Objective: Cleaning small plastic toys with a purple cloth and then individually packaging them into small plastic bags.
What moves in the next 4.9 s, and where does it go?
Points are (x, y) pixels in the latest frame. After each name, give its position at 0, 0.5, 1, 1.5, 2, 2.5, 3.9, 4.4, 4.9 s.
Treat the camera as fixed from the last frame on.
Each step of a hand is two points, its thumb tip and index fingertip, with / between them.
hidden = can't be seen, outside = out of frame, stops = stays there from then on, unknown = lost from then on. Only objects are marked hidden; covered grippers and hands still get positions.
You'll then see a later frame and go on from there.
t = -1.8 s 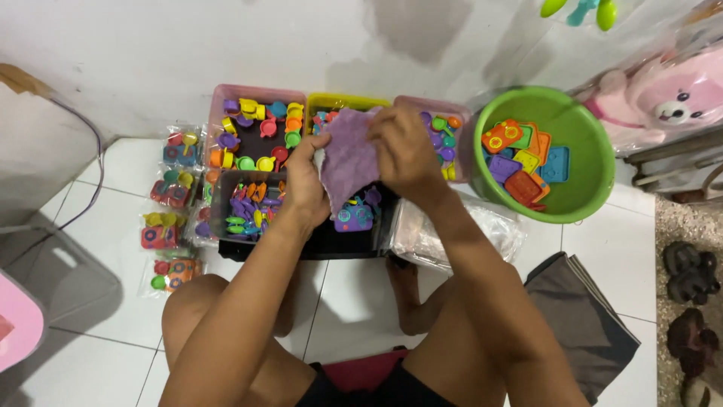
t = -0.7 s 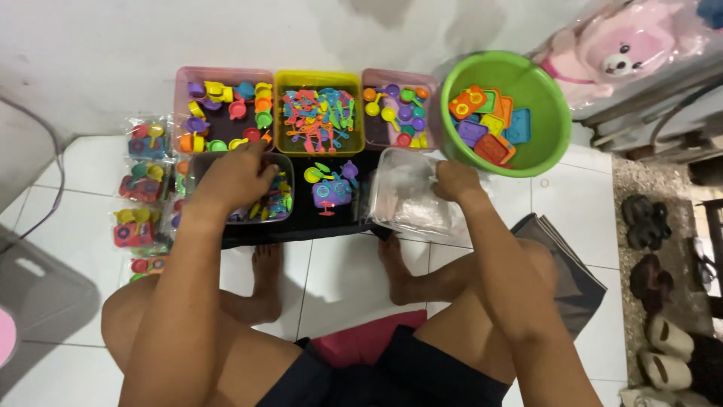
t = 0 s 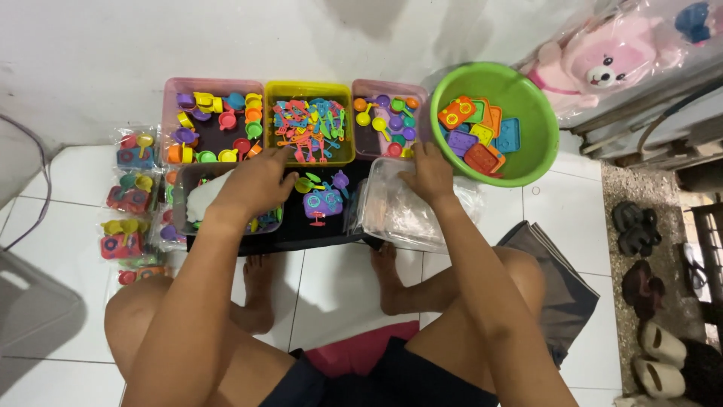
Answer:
small clear plastic bag: (402, 203) (404, 182) (376, 168) (347, 137) (282, 103) (314, 129) (290, 112) (290, 112) (298, 122)
purple toy stove: (323, 203) (323, 203) (323, 203) (323, 203) (323, 203) (323, 203) (318, 201) (311, 181) (322, 178)
left hand: (294, 177)/(291, 151) (306, 179)/(305, 149) (362, 150)/(358, 127) (332, 100)/(335, 101) (182, 64)/(193, 66) (337, 155)/(291, 61) (276, 86)/(285, 87) (277, 87)/(283, 88) (295, 102)/(297, 99)
right hand: (401, 176)/(415, 151) (426, 143)/(427, 144) (390, 145)/(396, 141) (387, 115)/(389, 119) (352, 152)/(349, 135) (357, 159)/(347, 131) (319, 210)/(320, 187) (311, 203)/(314, 174) (330, 186)/(328, 175)

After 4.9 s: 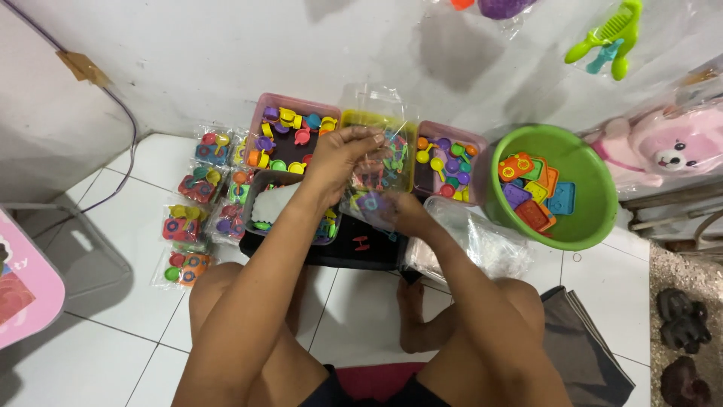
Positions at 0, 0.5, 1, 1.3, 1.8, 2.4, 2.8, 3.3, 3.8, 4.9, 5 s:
small clear plastic bag: (375, 156) (374, 177) (406, 157) (392, 152) (407, 174) (407, 187) (407, 198) (407, 205) (409, 200) (420, 191) (420, 190)
purple toy stove: (375, 207) (483, 129) (437, 171) (432, 166) (437, 182) (460, 138) (454, 141) (449, 154) (446, 162) stops
left hand: (378, 138)/(378, 135) (400, 160)/(396, 153) (401, 148)/(406, 140) (423, 175)/(431, 147) (419, 171)/(410, 161) (407, 177)/(406, 160) (417, 187)/(416, 169) (422, 184)/(419, 171) (422, 182)/(420, 169) (426, 161)/(424, 164) (425, 163)/(424, 166)
right hand: (380, 216)/(380, 206) (485, 133)/(514, 113) (423, 166)/(429, 166) (437, 150)/(431, 165) (440, 166)/(439, 178) (465, 139)/(467, 127) (456, 142)/(465, 115) (451, 152)/(461, 113) (447, 158)/(449, 123) (458, 153)/(459, 120) (456, 155)/(456, 125)

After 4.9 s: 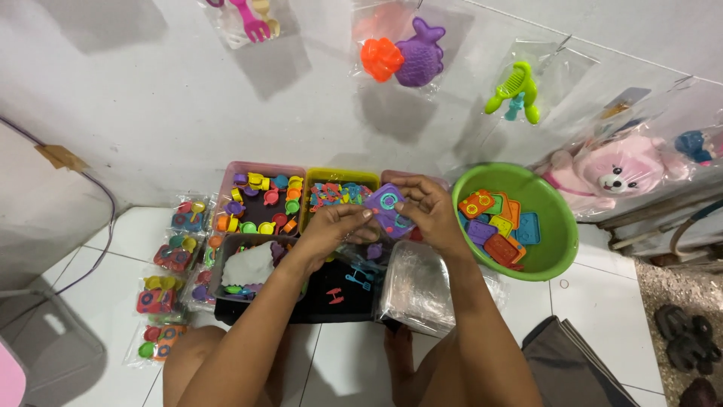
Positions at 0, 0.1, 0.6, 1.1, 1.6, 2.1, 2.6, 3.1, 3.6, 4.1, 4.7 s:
small clear plastic bag: (371, 241) (370, 240) (370, 237) (371, 230) (359, 223) (357, 214) (358, 212) (366, 209) (372, 205) (376, 207) (369, 209)
purple toy stove: (390, 211) (389, 211) (389, 211) (379, 221) (365, 211) (361, 209) (362, 201) (367, 202) (372, 199) (374, 206) (367, 233)
left hand: (370, 214)/(372, 215) (370, 215)/(372, 217) (367, 210)/(370, 208) (363, 206)/(365, 207) (354, 194)/(354, 195) (349, 194)/(350, 196) (352, 189)/(351, 196) (350, 185)/(352, 182) (362, 202)/(359, 196) (368, 219)/(361, 195) (367, 216)/(362, 191)
right hand: (394, 204)/(392, 175) (394, 206)/(391, 179) (385, 211)/(388, 174) (378, 212)/(381, 203) (377, 205)/(378, 197) (371, 200)/(374, 198) (372, 193)/(378, 198) (375, 180)/(378, 179) (384, 181)/(385, 175) (378, 193)/(384, 187) (376, 190)/(380, 186)

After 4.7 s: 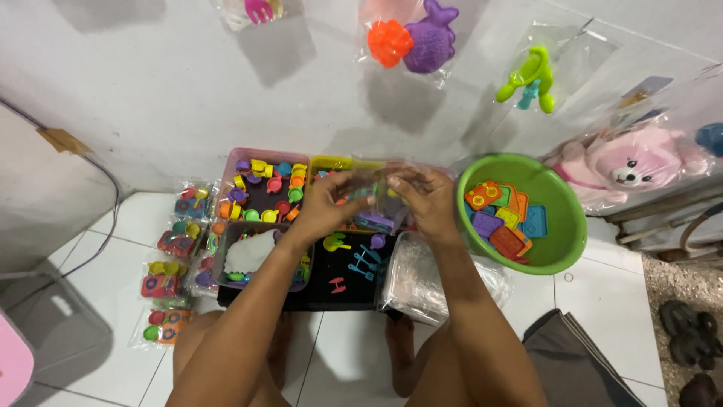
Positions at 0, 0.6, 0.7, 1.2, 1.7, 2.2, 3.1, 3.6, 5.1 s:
small clear plastic bag: (377, 196) (336, 183) (332, 176) (323, 161) (343, 177) (373, 181) (362, 180) (379, 191) (378, 199)
purple toy stove: (375, 220) (324, 200) (319, 195) (315, 191) (346, 203) (376, 214) (350, 199) (358, 217) (356, 232)
small pink toy utensil piece: (338, 285) (338, 285) (338, 285) (345, 242) (355, 184) (374, 179) (434, 153) (419, 156) hidden
left hand: (376, 203)/(370, 177) (335, 175)/(330, 165) (328, 165)/(325, 159) (317, 152)/(315, 150) (345, 171)/(340, 169) (367, 186)/(362, 160) (360, 176)/(357, 168) (371, 186)/(370, 180) (377, 199)/(378, 194)
right hand: (386, 177)/(390, 173) (358, 247)/(357, 248) (341, 278)/(342, 270) (340, 279)/(333, 281) (364, 185)/(359, 177) (384, 173)/(376, 172) (444, 155)/(447, 148) (417, 170)/(421, 159) (409, 186)/(409, 177)

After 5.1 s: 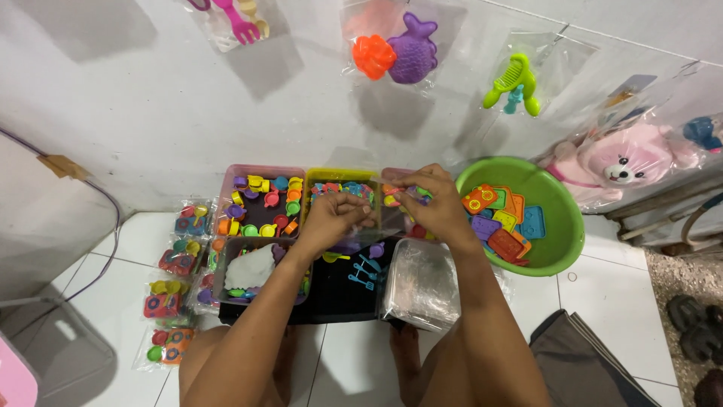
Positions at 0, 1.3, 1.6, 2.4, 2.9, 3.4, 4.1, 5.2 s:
small clear plastic bag: (368, 210) (390, 204) (391, 206) (369, 173) (358, 166) (366, 171) (372, 172) (378, 186)
purple toy stove: (348, 244) (375, 247) (375, 251) (370, 227) (374, 226) (376, 227) (379, 229) (376, 224)
small pink toy utensil piece: hidden (400, 176) (402, 181) (382, 184) (375, 186) (383, 189) (386, 202) (381, 207)
left hand: (367, 210)/(369, 205) (372, 246)/(379, 231) (372, 242)/(379, 231) (367, 220)/(372, 207) (373, 217)/(374, 204) (375, 216)/(378, 203) (375, 224)/(378, 209) (369, 222)/(375, 210)
right hand: (397, 196)/(396, 188) (394, 186)/(401, 164) (409, 175)/(402, 167) (381, 208)/(382, 190) (382, 194)/(387, 198) (387, 182)/(385, 175) (383, 192)/(387, 179) (383, 193)/(388, 185)

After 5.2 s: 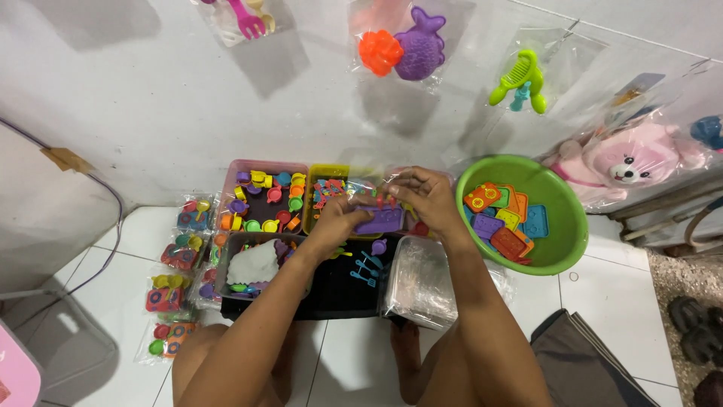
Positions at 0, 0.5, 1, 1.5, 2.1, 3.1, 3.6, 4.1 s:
small clear plastic bag: (381, 181) (391, 166) (383, 167) (373, 185) (374, 193) (332, 171) (358, 195) (323, 166)
purple toy stove: (378, 219) (375, 218) (375, 220) (372, 215) (372, 212) (324, 209) (350, 229) (321, 204)
left hand: (371, 218)/(378, 205) (371, 220)/(379, 204) (376, 208)/(376, 205) (370, 199)/(375, 195) (371, 203)/(374, 194) (316, 167)/(333, 161) (344, 169)/(359, 160) (310, 160)/(326, 147)
right hand: (386, 189)/(391, 180) (394, 184)/(397, 175) (386, 189)/(386, 180) (388, 190)/(392, 189) (384, 190)/(388, 175) (344, 287)/(338, 280) outside (327, 290)/(318, 295)

